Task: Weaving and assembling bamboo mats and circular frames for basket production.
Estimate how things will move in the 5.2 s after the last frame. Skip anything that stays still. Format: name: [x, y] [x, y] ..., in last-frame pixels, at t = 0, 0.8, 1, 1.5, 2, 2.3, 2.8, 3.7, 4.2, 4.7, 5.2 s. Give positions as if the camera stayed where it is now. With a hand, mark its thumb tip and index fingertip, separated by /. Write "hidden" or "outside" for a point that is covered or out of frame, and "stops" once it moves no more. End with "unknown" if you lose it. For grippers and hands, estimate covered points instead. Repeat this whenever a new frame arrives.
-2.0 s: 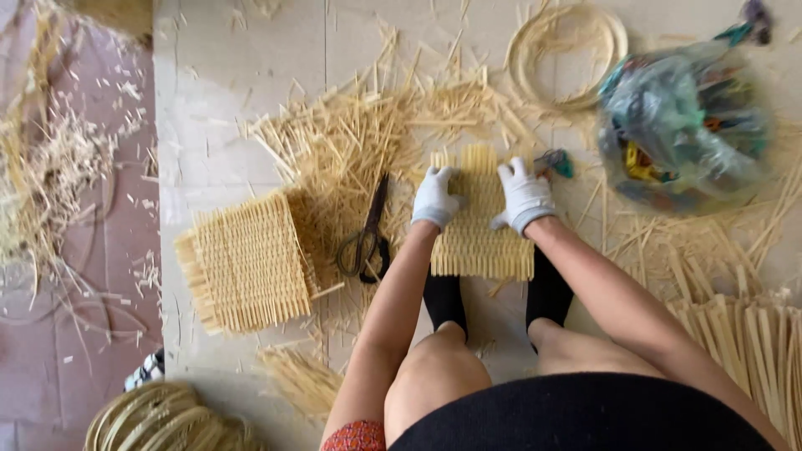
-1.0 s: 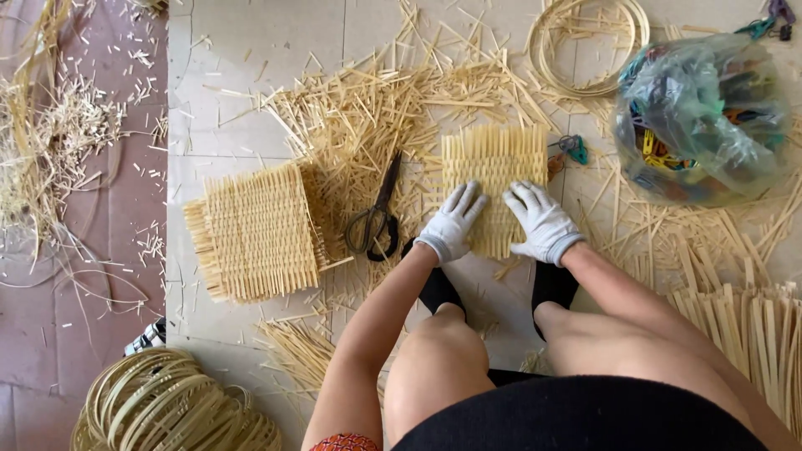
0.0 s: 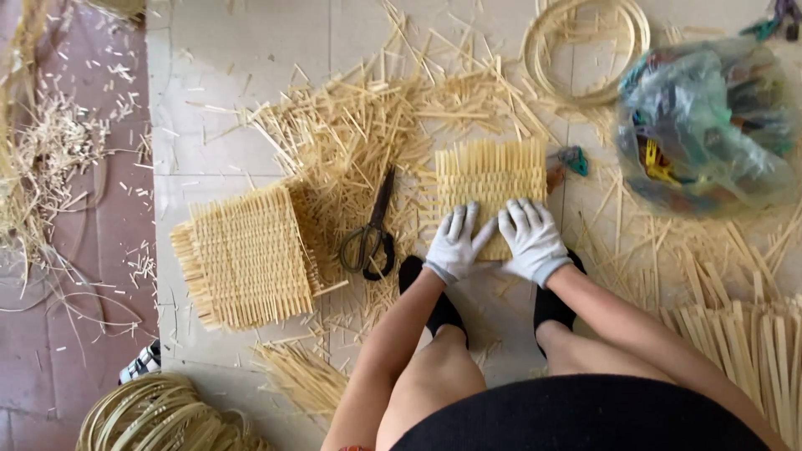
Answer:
woven bamboo mat: [491, 198] [489, 213] [493, 210] [484, 214] stops
thin bamboo ring: hidden hidden hidden hidden hidden hidden [559, 53] [496, 160] [483, 215] stops
left hand: [484, 254]/[493, 217] [496, 274]/[492, 218] [465, 231]/[478, 210] [451, 220]/[446, 201] [448, 225]/[458, 206] [450, 230]/[459, 210] [451, 221]/[458, 207] [432, 190]/[423, 168] [429, 214]/[427, 192] [432, 212]/[428, 197] [432, 213]/[434, 186]
right hand: [498, 267]/[500, 206] [479, 182]/[493, 140] [507, 215]/[531, 197] [510, 215]/[533, 200] [501, 216]/[535, 202] [545, 118]/[550, 101] [543, 105]/[539, 100] [530, 190]/[520, 186] [524, 199]/[531, 179] [524, 199]/[529, 183] [521, 201]/[525, 181]

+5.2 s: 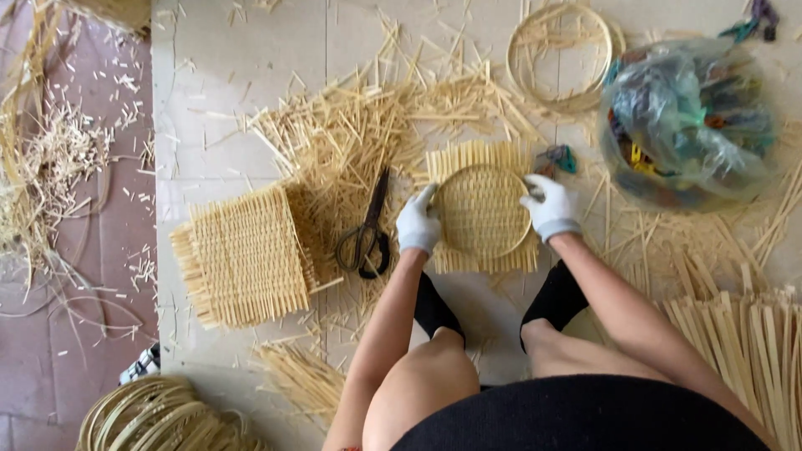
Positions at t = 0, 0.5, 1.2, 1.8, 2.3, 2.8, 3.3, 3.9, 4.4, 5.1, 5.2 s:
woven bamboo mat: [482, 208] [484, 230] [479, 246] [483, 247] [478, 245] [475, 240] [488, 245] [483, 251] [499, 226] [481, 225] [480, 223]
thin bamboo ring: [484, 212] [483, 238] [481, 251] [483, 252] [479, 244] [477, 237] [487, 248] [493, 248] [506, 230] [489, 226] [488, 223]
left hand: [432, 212]/[434, 186] [439, 233]/[436, 211] [448, 226]/[445, 217] [458, 211]/[464, 196] [457, 206]/[468, 192] [459, 196]/[467, 191] [492, 286]/[500, 306] [473, 275]/[469, 287] [467, 209]/[463, 207] [468, 200]/[472, 182] [465, 197]/[470, 179]
right hand: [521, 200]/[525, 180] [525, 223]/[528, 207] [512, 217]/[515, 199] [506, 212]/[500, 203] [486, 192]/[492, 197] [485, 184]/[488, 193] [421, 241]/[440, 238] [460, 189]/[474, 203] [548, 219]/[561, 222] [502, 183]/[493, 179] [501, 180]/[491, 175]

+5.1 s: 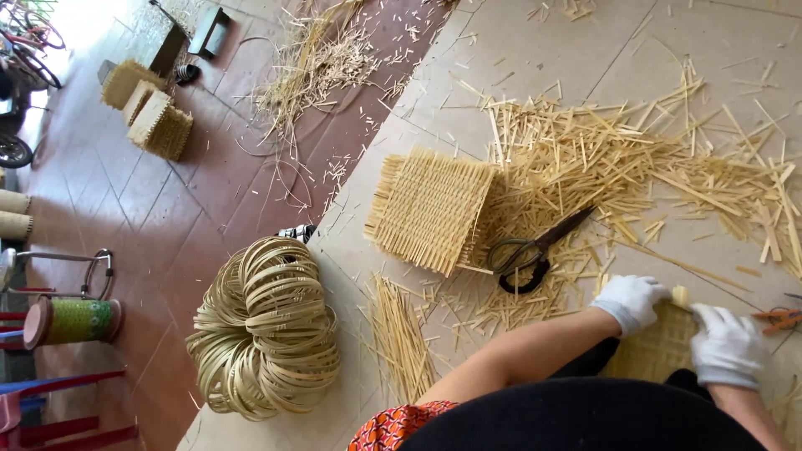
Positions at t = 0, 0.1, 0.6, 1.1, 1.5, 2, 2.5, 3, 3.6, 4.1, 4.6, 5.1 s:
left hand: [652, 311]/[670, 299] [650, 307]/[669, 294] [651, 305]/[671, 293] [661, 305]/[668, 298] [659, 311]/[667, 302] [649, 317]/[684, 305] [662, 311]/[680, 301] [674, 307]/[674, 303] [619, 321]/[621, 310] [631, 318]/[626, 305] [644, 320]/[641, 321] [638, 319]/[637, 302]
right hand: [703, 322]/[695, 312] [704, 319]/[694, 306] [694, 317]/[694, 307] [681, 296]/[686, 309] [680, 301]/[688, 313] [699, 328]/[697, 310] [687, 303]/[695, 319] [682, 312]/[688, 318] [636, 308]/[639, 308] [644, 306]/[649, 307] [651, 307]/[661, 317] [683, 294]/[693, 309]

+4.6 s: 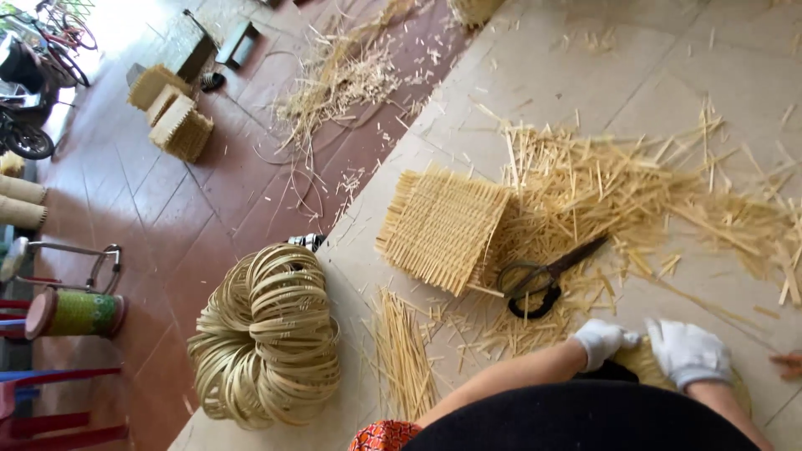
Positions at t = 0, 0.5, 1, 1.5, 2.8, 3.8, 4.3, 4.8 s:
woven bamboo mat: [652, 366] [661, 368] [708, 352] [736, 333] [666, 360] [706, 313] [660, 313] [721, 365]
round wooden mold with block handle: hidden hidden [721, 336] [765, 333] [712, 349] [759, 341] [711, 327] [735, 355]
large black scissors: [550, 272] [550, 272] [550, 272] [550, 272] [550, 272] [550, 272] [558, 264] [583, 321]
left hand: [641, 335]/[638, 337] [636, 332]/[636, 317] [659, 341]/[704, 328] [721, 326]/[737, 322] [626, 349]/[630, 315] [594, 355]/[608, 342] [551, 292]/[535, 267] [588, 369]/[578, 340]
right hand: [649, 323]/[658, 333] [681, 310]/[690, 326] [747, 372]/[771, 355] [746, 360]/[765, 344] [661, 344]/[716, 316] [711, 324]/outside [699, 395]/[710, 361] [749, 381]/[774, 357]

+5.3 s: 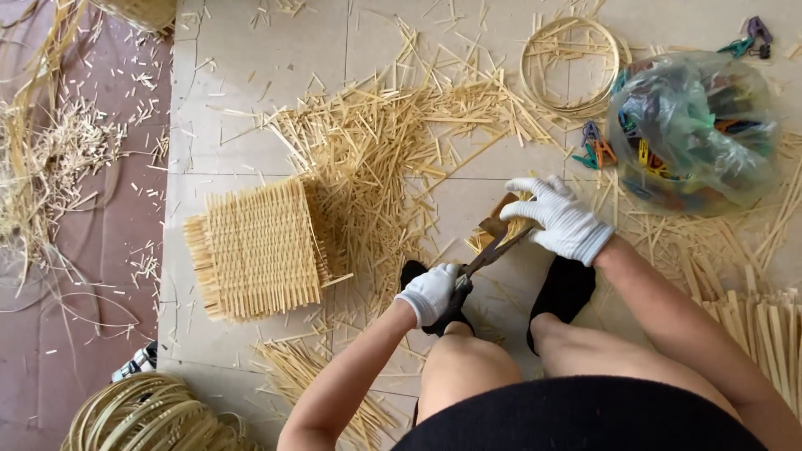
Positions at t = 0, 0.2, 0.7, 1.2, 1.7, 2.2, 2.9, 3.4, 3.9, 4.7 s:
woven bamboo mat: [514, 223] [511, 226] [511, 227] [514, 228] [532, 214] [535, 202] [530, 212] [522, 215] [525, 214] [526, 203]
round wooden mold with block handle: [504, 215] [503, 218] [496, 224] [508, 213] [520, 205] [515, 204] [521, 200] [513, 204] stops
large black scissors: [471, 269] [471, 274] [471, 272] [480, 272] [466, 267] [480, 266] stops
right hand: [529, 238]/[506, 214] [530, 240]/[508, 216] [520, 246]/[516, 204] [530, 236]/[530, 173] [534, 234]/[547, 159] [528, 232]/[549, 163] [534, 237]/[535, 188] [530, 226]/[530, 183] [538, 222]/[532, 188] [529, 227]/[535, 174]

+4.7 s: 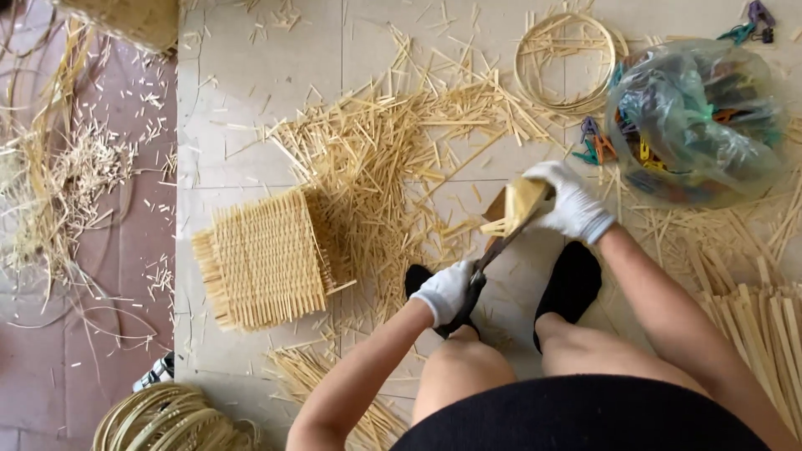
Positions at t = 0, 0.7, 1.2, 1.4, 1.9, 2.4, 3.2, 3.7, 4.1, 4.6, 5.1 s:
woven bamboo mat: [523, 204] [525, 203] [518, 203] [522, 206] [535, 203] [529, 211] [519, 218] [520, 220] [526, 221] hidden hidden
round wooden mold with block handle: [506, 204] [514, 201] [508, 199] [511, 202] [523, 197] [517, 206] [505, 209] [505, 211] [520, 206] [519, 217] [498, 243]
large black scissors: [480, 267] [477, 269] [471, 274] [471, 273] [465, 267] [475, 275] [471, 268] [469, 268] [435, 273] [385, 244] [391, 231]
left hand: [478, 280]/[469, 272] [471, 288]/[466, 285] [461, 290]/[458, 287] [464, 293]/[462, 276] [452, 287]/[452, 262] [471, 290]/[463, 286] [466, 283]/[459, 276] [462, 284]/[454, 270] [440, 292]/[425, 291] [397, 251]/[383, 262] [462, 216]/[468, 214]
right hand: [527, 229]/[530, 175] [530, 228]/[530, 177] [521, 228]/[537, 162] [529, 227]/[534, 185] [544, 222]/[549, 181] [538, 225]/[540, 168] [525, 230]/[524, 198] [523, 232]/[523, 198] [535, 232]/[541, 193] [553, 202]/[552, 184] [525, 238]/[518, 214]

